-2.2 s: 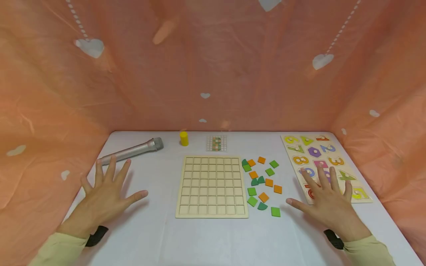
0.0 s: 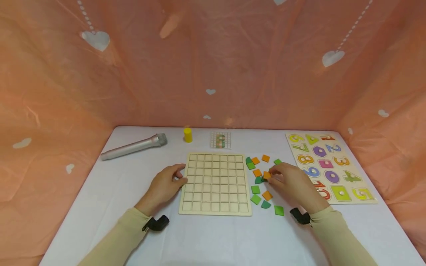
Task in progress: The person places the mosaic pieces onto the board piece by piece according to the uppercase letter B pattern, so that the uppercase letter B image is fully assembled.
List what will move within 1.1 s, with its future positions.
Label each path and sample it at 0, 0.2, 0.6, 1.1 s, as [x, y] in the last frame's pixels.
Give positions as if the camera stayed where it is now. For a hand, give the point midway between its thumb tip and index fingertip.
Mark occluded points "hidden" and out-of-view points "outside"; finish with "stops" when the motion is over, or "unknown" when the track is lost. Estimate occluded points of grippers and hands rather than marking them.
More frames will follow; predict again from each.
orange square tile: [267, 175] [250, 169] [219, 165] [207, 163]
right hand: [266, 178] [250, 172] [219, 167] [207, 165]

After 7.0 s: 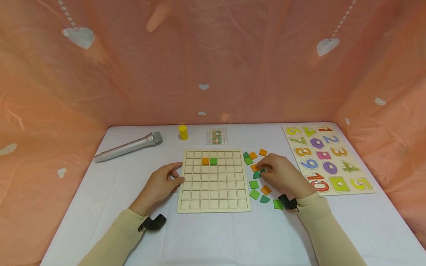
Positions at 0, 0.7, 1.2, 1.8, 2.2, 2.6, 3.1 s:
dark green quarter-circle tile: [262, 171] [263, 170] [263, 170] [263, 169] [263, 167] [234, 161] [222, 160]
right hand: [257, 171] [263, 172] [262, 173] [261, 171] [260, 169] [232, 163] [218, 163]

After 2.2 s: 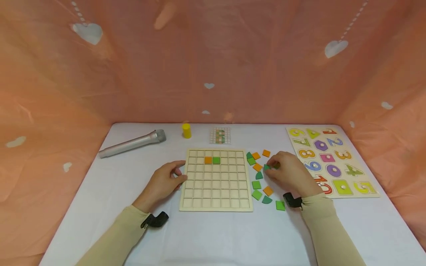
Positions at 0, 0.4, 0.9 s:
dark green quarter-circle tile: [266, 168] [236, 160] [224, 159]
right hand: [263, 170] [235, 163] [221, 162]

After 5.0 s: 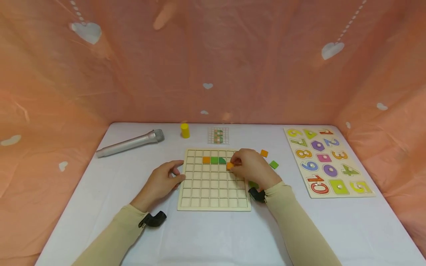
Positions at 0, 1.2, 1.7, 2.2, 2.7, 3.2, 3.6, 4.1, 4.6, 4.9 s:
dark green quarter-circle tile: [264, 199] [264, 199] [264, 199] [264, 199] [264, 199] [264, 199] [265, 198] [266, 194] [233, 172] [226, 174]
right hand: [229, 168] [221, 169] [220, 169] [246, 165] [257, 173] [262, 195] [259, 201] [259, 196] [229, 176] [221, 178]

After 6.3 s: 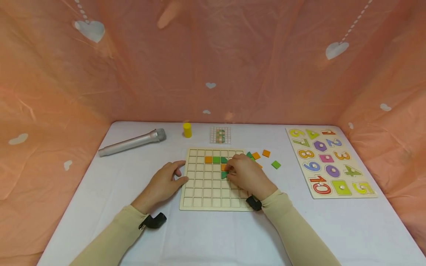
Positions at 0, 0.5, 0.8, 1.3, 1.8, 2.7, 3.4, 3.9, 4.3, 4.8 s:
light green square tile: [276, 165] [276, 165] [276, 165] [276, 164] [277, 164] [234, 167] [216, 174] stops
right hand: [224, 175] [230, 170] [255, 163] [272, 167] [276, 167] [235, 169] [216, 177] stops

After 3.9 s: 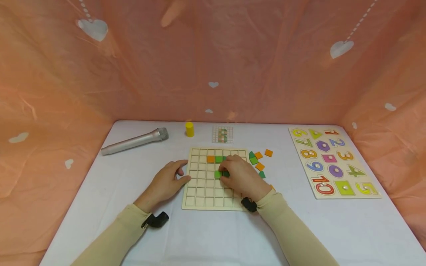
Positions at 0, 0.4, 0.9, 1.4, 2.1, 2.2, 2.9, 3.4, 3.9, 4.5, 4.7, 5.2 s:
light green square tile: [282, 205] [282, 205] [282, 205] [282, 205] [282, 205] [282, 205] [282, 205] [283, 204] [264, 188] [216, 166] [211, 167] [210, 167]
right hand: [218, 176] [219, 176] [218, 176] [227, 167] [259, 154] [261, 156] [269, 188] [281, 207] [263, 190] [214, 167] [209, 168] [209, 167]

